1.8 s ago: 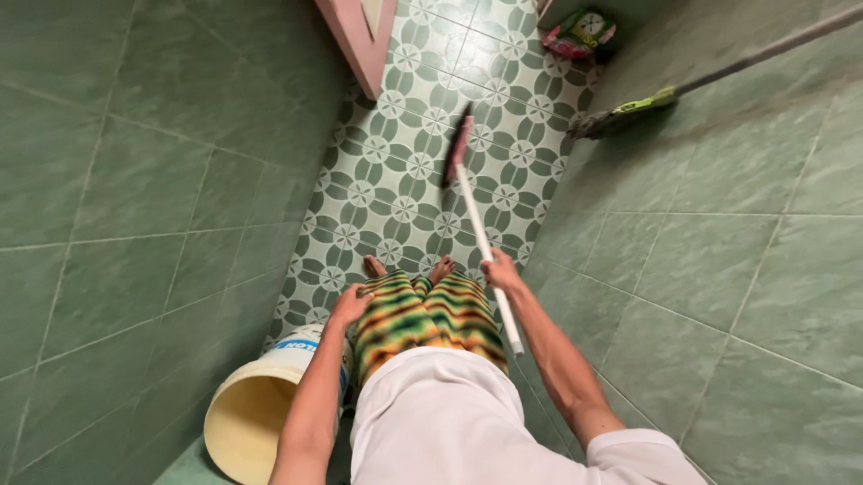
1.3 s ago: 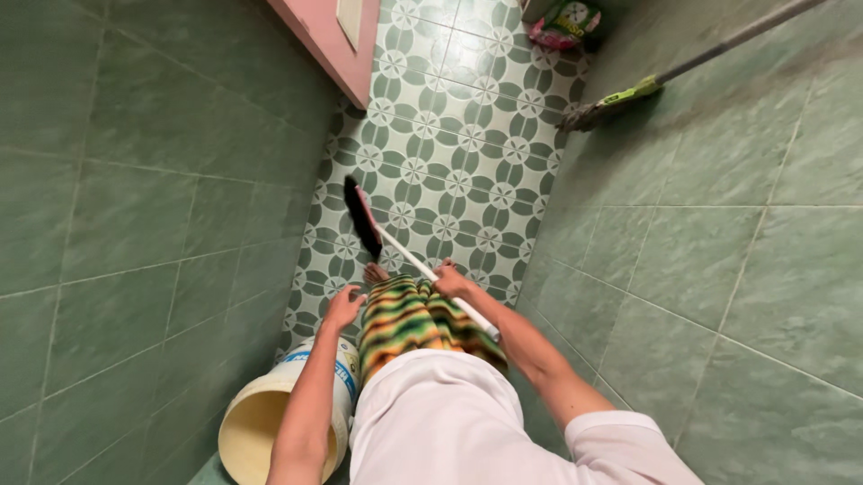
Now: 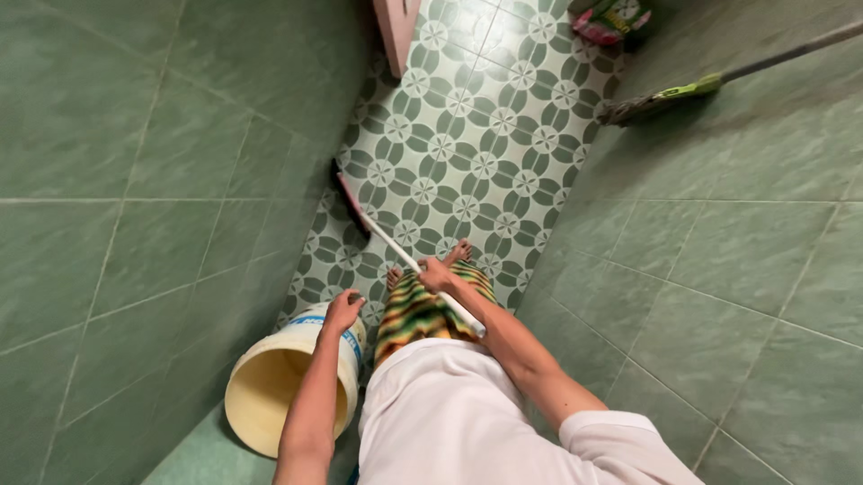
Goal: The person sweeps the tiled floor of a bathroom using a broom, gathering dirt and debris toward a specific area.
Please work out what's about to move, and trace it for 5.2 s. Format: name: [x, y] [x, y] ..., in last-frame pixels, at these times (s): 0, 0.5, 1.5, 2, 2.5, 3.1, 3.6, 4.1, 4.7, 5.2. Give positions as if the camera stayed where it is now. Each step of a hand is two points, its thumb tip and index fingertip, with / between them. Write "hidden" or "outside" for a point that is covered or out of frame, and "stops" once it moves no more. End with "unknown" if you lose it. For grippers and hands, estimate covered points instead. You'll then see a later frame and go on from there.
broom with white handle and pink head with black bristles: [392, 245] [487, 227] [390, 262] [469, 234] [351, 312] [437, 267] [500, 245] [378, 332] [435, 288] [486, 250]
left hand: [368, 294]/[360, 286] [368, 291]/[363, 284] [341, 327]/[337, 317] [346, 330]/[342, 322] [350, 334]/[347, 327] [389, 346]/[383, 338] [407, 357]/[399, 349] [411, 381]/[403, 375] [405, 385]/[396, 378] [406, 387]/[398, 380]
right hand: [413, 275]/[410, 264] [501, 262]/[498, 253] [422, 297]/[417, 288] [473, 267]/[476, 258] [389, 338]/[380, 327] [467, 299]/[463, 287] [514, 281]/[512, 265] [414, 348]/[407, 333] [470, 310]/[463, 303] [502, 281]/[498, 270]

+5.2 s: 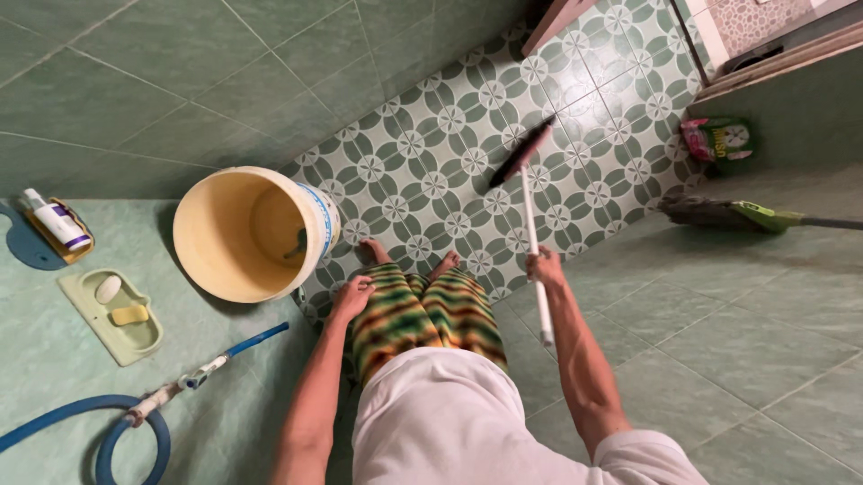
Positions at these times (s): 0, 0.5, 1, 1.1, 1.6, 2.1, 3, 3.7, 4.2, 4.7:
broom with white handle and pink head with black bristles: [529, 216] [392, 233] [481, 221] [492, 222] [380, 228] [451, 217] [422, 233] [503, 239] [389, 198] [512, 245]
left hand: [378, 282]/[373, 274] [381, 287]/[375, 281] [382, 289]/[375, 281] [384, 288]/[377, 281] [381, 288]/[375, 280] [378, 285]/[371, 277] [378, 265]/[371, 254] [353, 226]/[347, 204] [355, 218]/[352, 206] [383, 190]/[380, 179]
right hand: [524, 250]/[524, 240] [419, 269]/[418, 252] [494, 259]/[491, 247] [502, 264]/[504, 247] [404, 259]/[401, 245] [469, 253]/[463, 249] [443, 268]/[440, 254] [489, 275]/[493, 266] [392, 234]/[391, 234] [501, 277]/[498, 276]

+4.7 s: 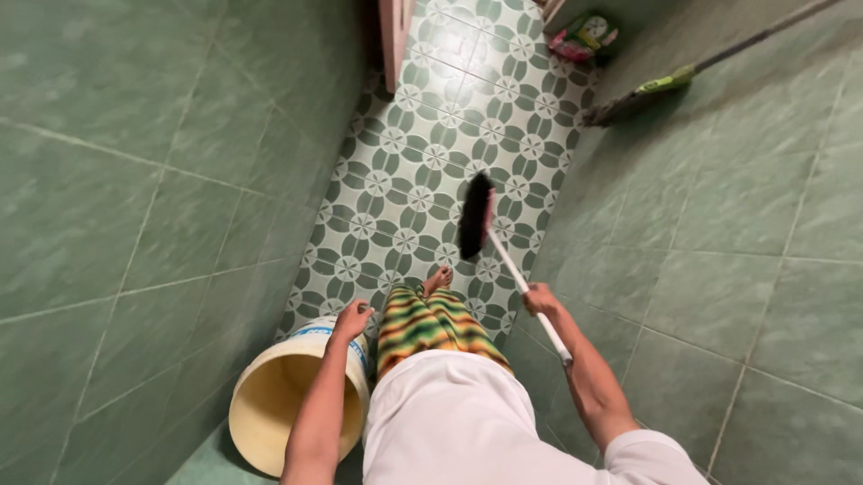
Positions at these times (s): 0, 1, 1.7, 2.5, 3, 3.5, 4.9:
broom with white handle and pink head with black bristles: [506, 260] [466, 226] [527, 220] [420, 169] [399, 164] [393, 165] [442, 173]
left hand: [379, 303]/[370, 295] [394, 267]/[386, 257] [381, 237]/[375, 228] [366, 221]/[360, 214] [363, 217]/[358, 210] [358, 213]/[353, 206] [364, 183]/[361, 170]
right hand: [517, 292]/[514, 291] [479, 259]/[473, 253] [522, 251]/[524, 241] [430, 200]/[425, 195] [408, 192]/[406, 189] [407, 202]/[403, 194] [440, 210]/[445, 202]

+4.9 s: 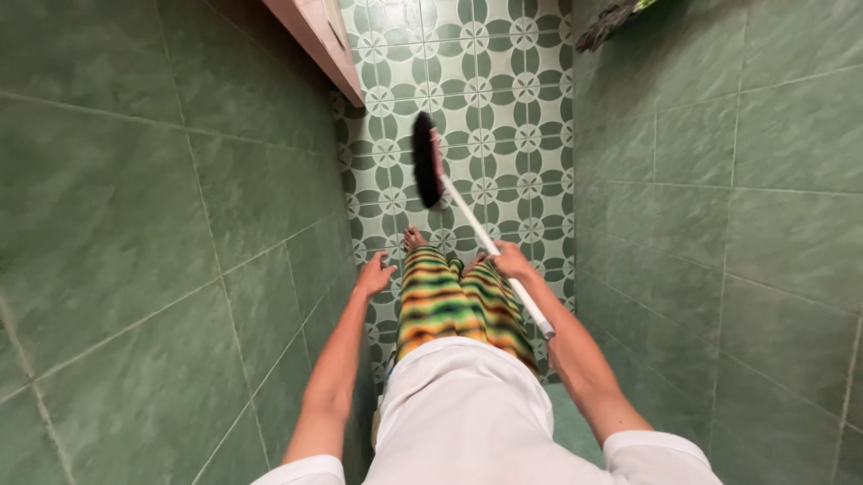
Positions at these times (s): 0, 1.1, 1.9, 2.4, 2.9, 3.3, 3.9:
broom with white handle and pink head with black bristles: [467, 214] [505, 242] [456, 275] [480, 274] [491, 271] [516, 256] [480, 277]
left hand: [400, 263]/[390, 247] [410, 304]/[404, 293] [411, 319]/[400, 305] [419, 316]/[411, 304] [438, 315]/[428, 301] [431, 311]/[427, 299] [407, 307]/[400, 291]
right hand: [483, 255]/[482, 240] [513, 274]/[512, 261] [483, 309]/[475, 297] [495, 316]/[491, 299] [508, 305]/[503, 293] [523, 293]/[522, 277] [483, 307]/[481, 300]

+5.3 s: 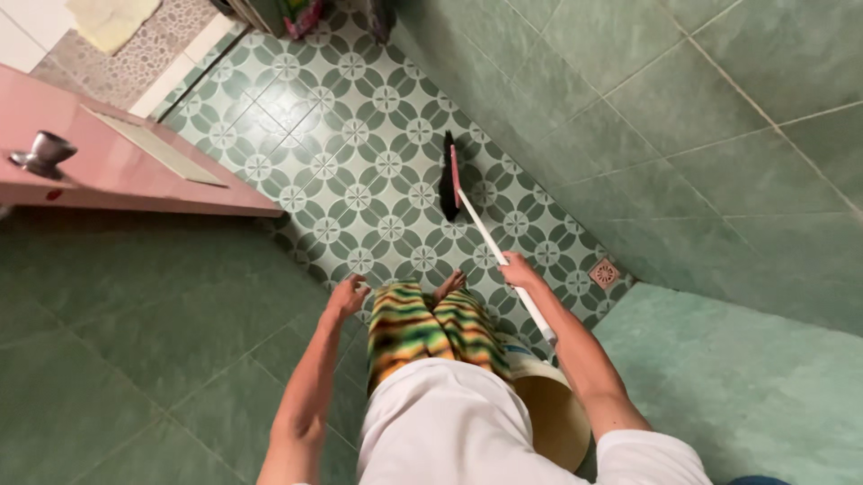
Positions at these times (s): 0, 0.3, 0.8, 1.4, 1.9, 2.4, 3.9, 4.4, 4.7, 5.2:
broom with white handle and pink head with black bristles: [484, 232] [497, 248] [511, 308] [464, 226] [511, 331] [491, 279] [496, 255] [521, 291] [479, 232] [430, 173]
left hand: [375, 285]/[368, 271] [371, 279]/[367, 268] [358, 244]/[359, 233] [353, 238]/[357, 226] [370, 244]/[376, 239] [390, 262]/[394, 261] [388, 242]/[388, 233] [354, 223]/[355, 216] [342, 215]/[344, 204] [317, 210]/[318, 198]
right hand: [495, 264]/[492, 250] [500, 295]/[506, 279] [493, 327]/[493, 329] [452, 262]/[466, 252] [487, 341]/[487, 341] [477, 309]/[483, 300] [484, 289]/[493, 280] [499, 302]/[501, 308] [454, 253]/[462, 253] [421, 212]/[426, 201]

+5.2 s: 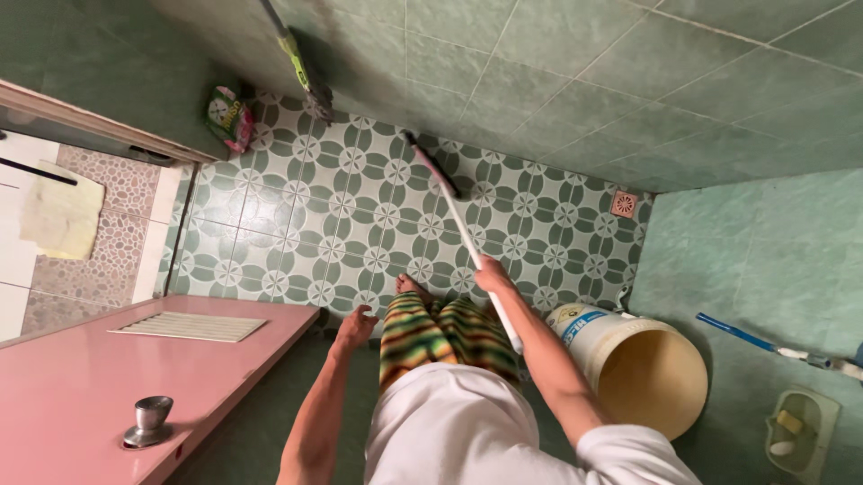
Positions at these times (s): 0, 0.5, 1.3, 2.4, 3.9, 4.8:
broom with white handle and pink head with black bristles: [461, 228] [533, 274] [430, 224] [482, 254] [433, 230] [509, 221]
left hand: [382, 314]/[374, 302] [391, 311]/[384, 298] [375, 306]/[371, 300] [361, 287]/[355, 277] [314, 264]/[307, 256] [356, 266]/[348, 262]
right hand: [474, 267]/[470, 254] [524, 297]/[528, 296] [446, 260]/[447, 253] [480, 284]/[482, 281] [427, 259]/[434, 255] [507, 257]/[510, 252]

